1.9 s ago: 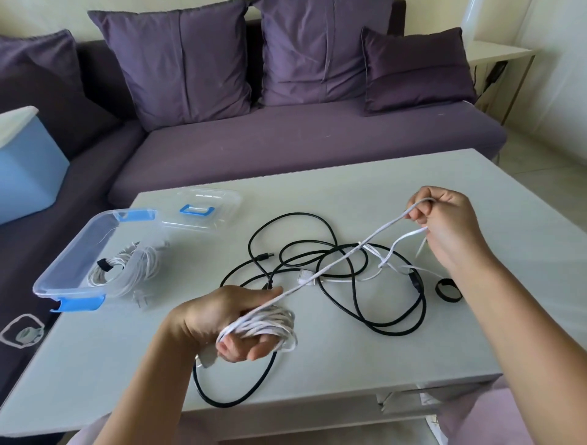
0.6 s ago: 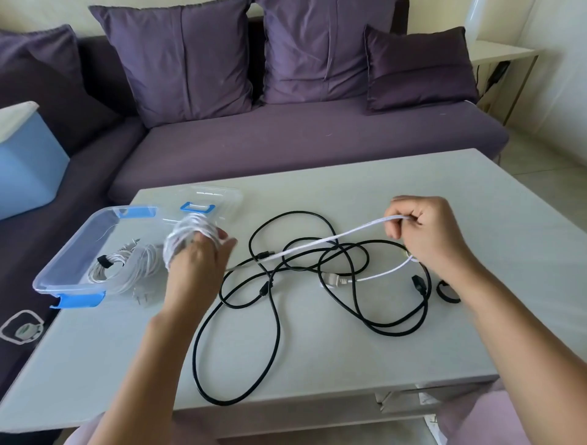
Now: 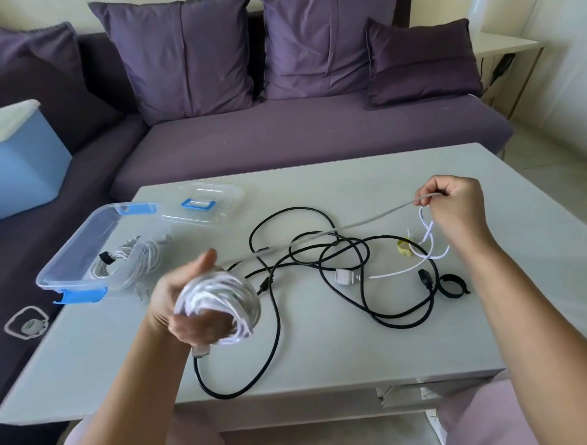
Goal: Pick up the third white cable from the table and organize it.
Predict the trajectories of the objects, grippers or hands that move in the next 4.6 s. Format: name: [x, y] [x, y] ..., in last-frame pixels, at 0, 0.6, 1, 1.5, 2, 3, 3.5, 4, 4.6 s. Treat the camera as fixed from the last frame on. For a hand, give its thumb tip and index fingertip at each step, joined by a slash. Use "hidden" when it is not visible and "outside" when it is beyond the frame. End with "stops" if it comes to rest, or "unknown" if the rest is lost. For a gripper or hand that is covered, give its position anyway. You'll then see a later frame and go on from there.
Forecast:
white extension cable: [225, 298] [172, 256] [188, 230] [261, 305] [178, 246] [254, 269] [250, 285] [234, 259] [247, 177]
left hand: [241, 248]/[209, 316] [139, 239]/[149, 245] [223, 234]/[219, 250] [272, 258]/[261, 310] [156, 209]/[151, 212] [283, 269]/[268, 292] unknown
right hand: [435, 206]/[421, 204] [418, 214]/[401, 218] [438, 206]/[415, 208] [444, 193]/[426, 190] [421, 219]/[411, 229] [384, 232]/[371, 248] [383, 195]/[371, 205] [405, 176]/[388, 196] [374, 245]/[375, 240]

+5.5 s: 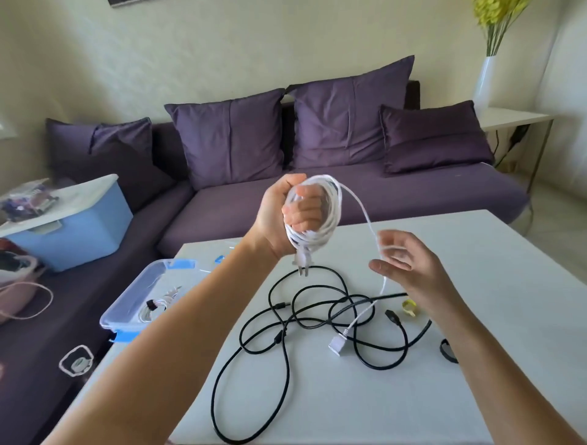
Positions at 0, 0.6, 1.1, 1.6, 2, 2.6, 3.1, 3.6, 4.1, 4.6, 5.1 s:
white extension cable: [319, 216] [348, 287] [296, 268] [253, 239] [286, 326] [275, 285] [297, 304] [314, 336] [329, 324] [363, 311] [389, 310]
left hand: [315, 194]/[318, 203] [350, 259]/[337, 268] [285, 231]/[293, 234] [285, 254]/[268, 266] [307, 290]/[289, 336] [272, 260]/[274, 264] [300, 269]/[314, 288] [327, 333]/[329, 346] [335, 295]/[349, 337] [376, 323]/[367, 316] [384, 286]/[386, 314]
right hand: [369, 267]/[371, 241] [379, 255]/[403, 266] [339, 288]/[337, 298] [343, 291]/[344, 293] [364, 266]/[363, 266] [326, 300]/[321, 305] [307, 333]/[300, 323] [313, 314]/[324, 307] [325, 290]/[334, 284] [363, 268]/[373, 278] [387, 255]/[389, 271]

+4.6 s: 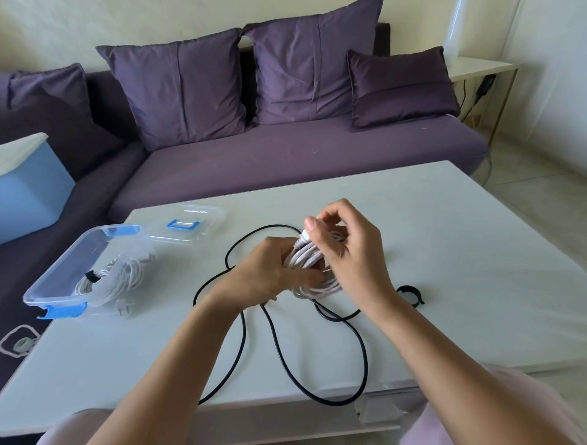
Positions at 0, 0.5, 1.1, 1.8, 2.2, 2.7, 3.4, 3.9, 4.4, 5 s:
white extension cable: [312, 263] [342, 262] [297, 262] [301, 274] [299, 276] [301, 284] [304, 296] stops
yellow cable tie: hidden hidden [368, 263] [353, 249] [338, 243] [326, 249] [308, 274] [311, 282] [310, 287] [313, 283]
left hand: [324, 275]/[318, 269] [336, 236]/[338, 266] [291, 242]/[285, 270] [294, 251]/[302, 276] [292, 255]/[299, 281] [294, 259]/[298, 289] [301, 266]/[296, 296] [296, 257]/[309, 281] [314, 282]/[308, 291] [311, 279]/[313, 285]
right hand: [311, 217]/[323, 229] [341, 203]/[343, 221] [369, 259]/[367, 259] [351, 246]/[354, 251] [334, 250]/[344, 255] [323, 260]/[331, 261] [316, 279]/[323, 279] [328, 292]/[339, 291] [319, 290]/[325, 292] [316, 276]/[308, 272]

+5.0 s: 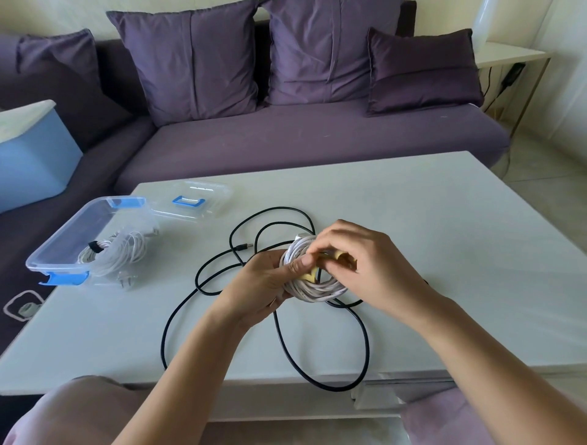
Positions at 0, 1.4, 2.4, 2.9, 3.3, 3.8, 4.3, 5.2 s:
white extension cable: [309, 278] [300, 237] [291, 240] [296, 236] [293, 243] [301, 260] [303, 264] [303, 255]
yellow cable tie: [319, 266] [307, 266] [313, 264] [303, 264] [318, 229] [314, 226] [302, 252] [302, 254]
left hand: [318, 261]/[319, 269] [304, 247]/[294, 228] [267, 219]/[271, 239] [273, 215]/[279, 237] [271, 216]/[275, 230] [284, 225]/[283, 245] [279, 235]/[281, 252] [286, 240]/[282, 243]
right hand: [323, 259]/[315, 255] [303, 247]/[285, 231] [302, 262]/[311, 249] [292, 271]/[300, 256] [307, 257]/[301, 246] [311, 236]/[303, 233] [304, 251]/[304, 254] [298, 249]/[304, 263]

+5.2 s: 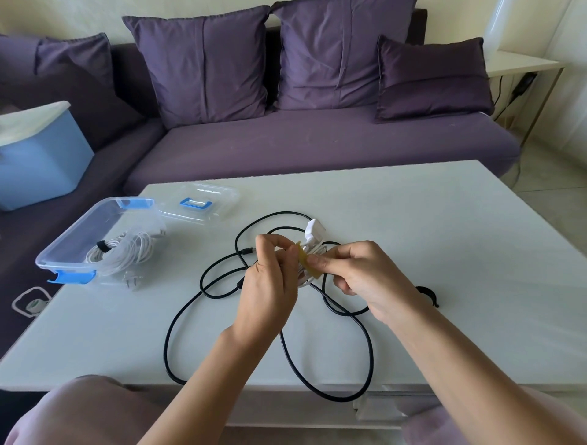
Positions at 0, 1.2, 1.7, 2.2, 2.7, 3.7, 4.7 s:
white extension cable: [309, 261] [307, 257] [310, 274] [313, 271] [318, 279] [310, 275] [323, 269]
yellow cable tie: [307, 261] [300, 251] [319, 280] [299, 250] [307, 253] [309, 258] [321, 245]
left hand: [292, 246]/[288, 249] [295, 245]/[287, 249] [301, 257]/[298, 259] [290, 247]/[291, 257] [294, 246]/[300, 258] [290, 241]/[288, 251] [346, 270]/[309, 231]
right hand: [304, 255]/[309, 269] [302, 255]/[315, 263] [302, 264]/[300, 255] [299, 257]/[308, 251] [304, 253]/[308, 251] [295, 242]/[306, 239] [317, 231]/[315, 233]

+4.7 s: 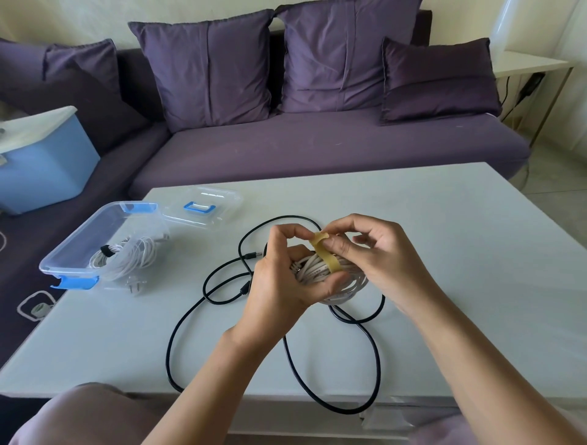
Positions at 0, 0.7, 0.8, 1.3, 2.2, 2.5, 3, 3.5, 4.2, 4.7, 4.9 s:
white extension cable: [328, 277] [325, 285] [326, 289] [323, 283] [326, 298] [319, 275] [308, 250] [312, 266] [301, 255] [300, 251] [298, 256]
yellow cable tie: [326, 252] [329, 281] [330, 283] [330, 270] [325, 271] [310, 250] [307, 247] [304, 252] [306, 274] [319, 269] [322, 261]
left hand: [352, 279]/[314, 238] [354, 301]/[320, 269] [353, 303]/[319, 269] [357, 303]/[308, 272] [340, 284]/[313, 259] [315, 261]/[304, 267] [312, 254]/[303, 244] [323, 266]/[317, 272] [308, 252]/[299, 286] [310, 256]/[315, 275] [313, 270]/[315, 271]
right hand: [322, 238]/[320, 239] [323, 265]/[320, 254] [325, 270]/[316, 257] [335, 281]/[323, 257] [318, 262]/[314, 244] [319, 260]/[341, 248] [304, 257]/[315, 273] [308, 256]/[322, 274] [309, 267]/[322, 283] [315, 263]/[329, 275] [318, 259]/[336, 272]

